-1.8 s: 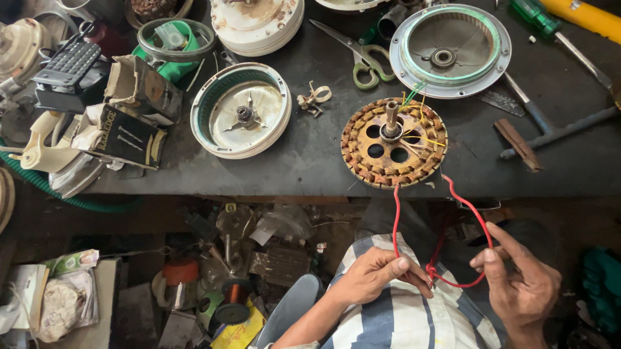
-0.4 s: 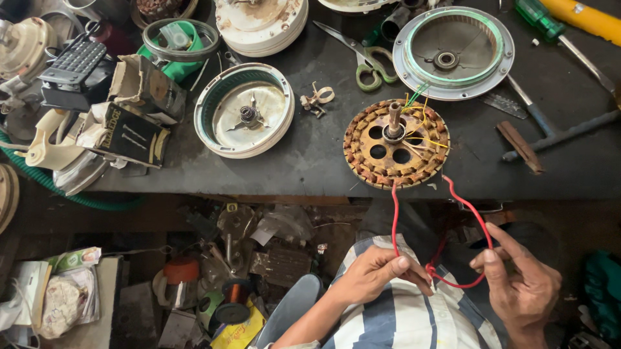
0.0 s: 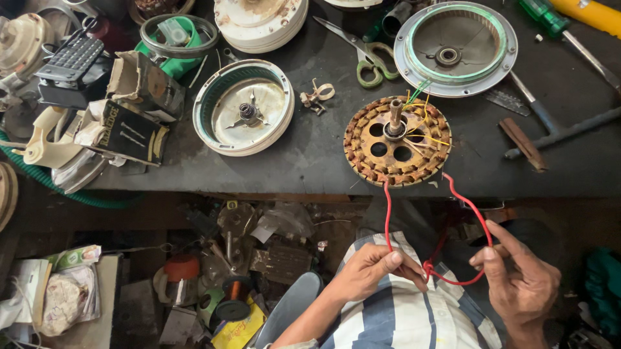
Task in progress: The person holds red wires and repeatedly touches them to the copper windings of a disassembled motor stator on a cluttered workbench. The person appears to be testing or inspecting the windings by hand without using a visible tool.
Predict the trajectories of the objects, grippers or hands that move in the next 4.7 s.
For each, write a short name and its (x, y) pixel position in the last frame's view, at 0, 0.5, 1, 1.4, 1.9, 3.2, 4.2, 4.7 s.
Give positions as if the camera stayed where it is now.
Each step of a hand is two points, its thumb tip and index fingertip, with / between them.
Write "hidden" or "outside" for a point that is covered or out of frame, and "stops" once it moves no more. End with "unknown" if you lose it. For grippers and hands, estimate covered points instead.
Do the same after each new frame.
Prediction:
left hand: (400, 254)/(419, 274) (400, 252)/(419, 274) (398, 254)/(417, 274) (388, 248)/(407, 266) stops

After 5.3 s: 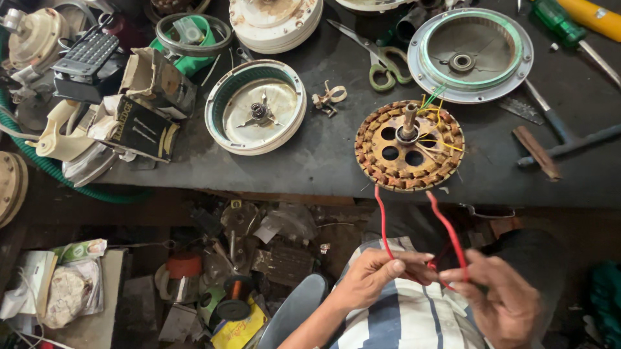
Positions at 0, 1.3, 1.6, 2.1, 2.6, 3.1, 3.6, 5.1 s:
red test wires: (430, 265) (326, 239) (321, 236) (322, 235) (320, 236) (318, 217) (333, 209) (376, 213)
left hand: (401, 262)/(427, 260) (326, 243)/(354, 232) (326, 241)/(356, 234) (328, 240)/(355, 234) (329, 243)/(353, 243) (333, 223)/(356, 229) (348, 215)/(371, 228) (401, 233)/(405, 237)
right hand: (460, 282)/(472, 250) (367, 184)/(371, 169) (365, 184)/(373, 174) (393, 188)/(398, 180) (406, 187)/(417, 187) (407, 192)/(418, 194) (412, 201)/(423, 188) (430, 193)/(433, 183)

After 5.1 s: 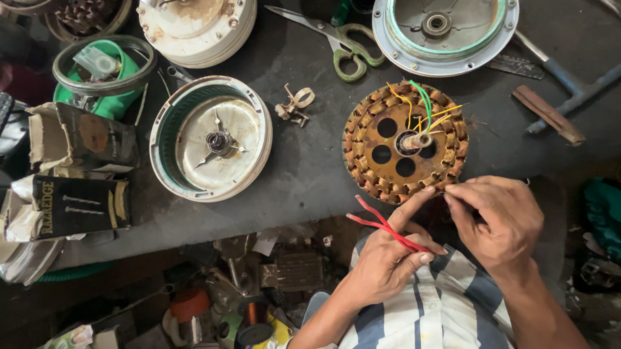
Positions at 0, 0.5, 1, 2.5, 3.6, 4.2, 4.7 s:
left hand: (433, 256)/(436, 255) (435, 258)/(442, 255) (438, 260)/(444, 256) (435, 260)/(440, 255) (419, 256)/(423, 252) stops
right hand: (449, 193)/(453, 185) (441, 196)/(449, 190) (443, 192)/(452, 185) (438, 192)/(447, 190) (434, 197)/(438, 198) (438, 207)/(443, 200) (438, 207)/(443, 197)

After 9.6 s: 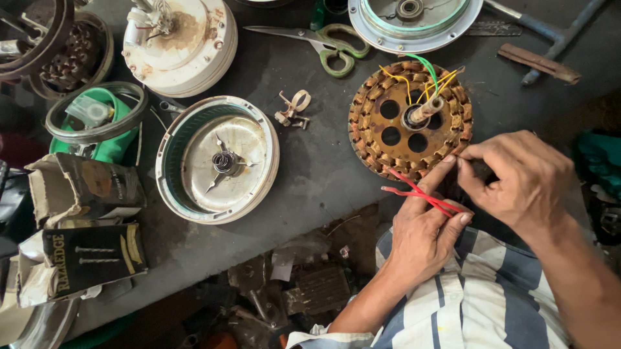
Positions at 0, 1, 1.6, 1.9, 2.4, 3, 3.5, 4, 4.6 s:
right hand: (464, 158)/(472, 156) (470, 163)/(474, 153) (464, 158)/(474, 156) (462, 159)/(471, 157) (463, 161)/(469, 156) (479, 159)/(482, 152) (467, 159)/(475, 154) stops

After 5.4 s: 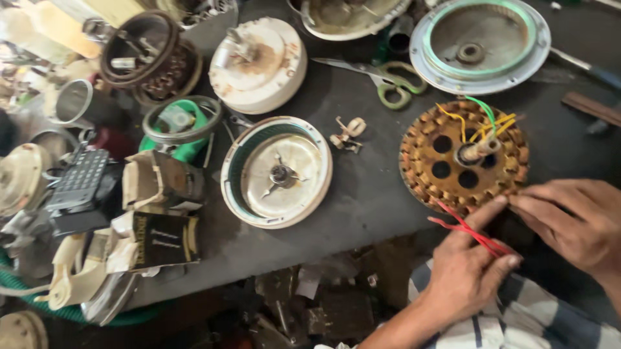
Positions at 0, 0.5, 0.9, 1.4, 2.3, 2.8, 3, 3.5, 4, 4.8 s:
right hand: (517, 206)/(517, 197) (518, 201)/(525, 196) (521, 200)/(529, 196) (523, 204)/(530, 200) (532, 199)/(537, 195) (520, 209)/(523, 198) (524, 204)/(529, 195) (526, 200)/(535, 192) (526, 197)/(530, 190) (529, 194)/(523, 196)

